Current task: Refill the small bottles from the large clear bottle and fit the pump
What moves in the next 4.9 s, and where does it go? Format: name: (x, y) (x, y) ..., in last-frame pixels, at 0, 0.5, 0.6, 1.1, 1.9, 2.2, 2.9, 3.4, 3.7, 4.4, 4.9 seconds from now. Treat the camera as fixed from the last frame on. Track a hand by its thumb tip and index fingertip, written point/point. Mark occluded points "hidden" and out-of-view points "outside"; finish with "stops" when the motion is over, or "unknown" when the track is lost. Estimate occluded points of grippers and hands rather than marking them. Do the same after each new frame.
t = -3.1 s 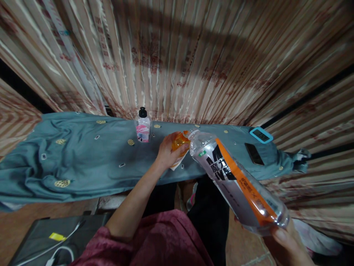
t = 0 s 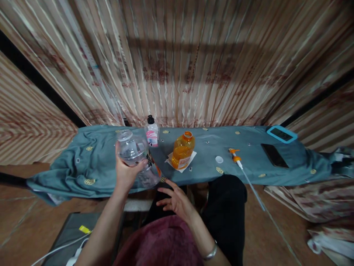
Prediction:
white paper tissue: (181, 163) (181, 163) (181, 163) (181, 163) (184, 167) (184, 167) (190, 169) (189, 139) (186, 141) (193, 152) (194, 144)
left hand: (149, 159)/(123, 140) (146, 157)/(112, 142) (146, 157)/(113, 142) (143, 172)/(107, 157) (189, 155)/(177, 142) (189, 150)/(179, 142) (187, 147)/(178, 139) (188, 151)/(181, 146) (187, 152)/(181, 145) (188, 156)/(178, 139) (192, 158)/(180, 141)
right hand: (174, 187)/(164, 181) (184, 193)/(179, 186) (187, 191)/(183, 184) (197, 175)/(196, 169) (187, 156)/(189, 149) (186, 159)/(188, 159) (192, 166)/(196, 172) (183, 146)/(193, 132) (183, 137)/(184, 133) (183, 139)/(179, 142) (188, 142)/(192, 134)

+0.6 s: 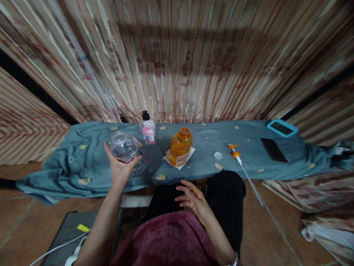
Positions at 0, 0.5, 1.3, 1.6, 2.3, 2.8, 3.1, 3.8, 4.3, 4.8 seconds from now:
white paper tissue: (179, 160) (179, 160) (182, 164) (182, 164) (188, 166) (186, 136) (183, 138) (191, 149) (192, 142) (197, 147)
left hand: (142, 156)/(105, 141) (138, 171)/(100, 157) (186, 152)/(174, 139) (187, 147)/(177, 139) (184, 144)/(175, 136) (186, 148)/(178, 143) (185, 149)/(178, 142) (185, 153)/(175, 135) (190, 155)/(177, 138) (187, 163)/(173, 141)
right hand: (185, 189)/(181, 182) (195, 172)/(194, 166) (185, 153)/(187, 145) (184, 156)/(186, 155) (190, 163)/(194, 169) (180, 144)/(191, 128) (180, 134)/(181, 129) (180, 136)/(177, 139) (186, 139)/(189, 130) unknown

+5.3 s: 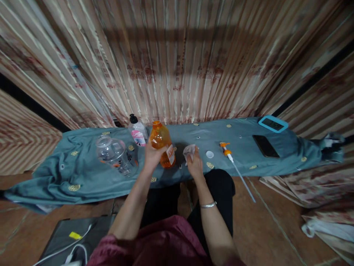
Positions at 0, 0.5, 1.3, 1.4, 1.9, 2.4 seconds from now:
small orange bottle: (162, 144) (155, 135) (169, 144) (170, 144) (173, 145) (172, 146)
white paper tissue: (190, 151) (186, 155) (181, 162) stops
left hand: (168, 145)/(161, 135) (162, 136)/(152, 125) (176, 146)/(169, 133) (176, 149)/(169, 135) (179, 154)/(164, 132) (178, 153)/(168, 139)

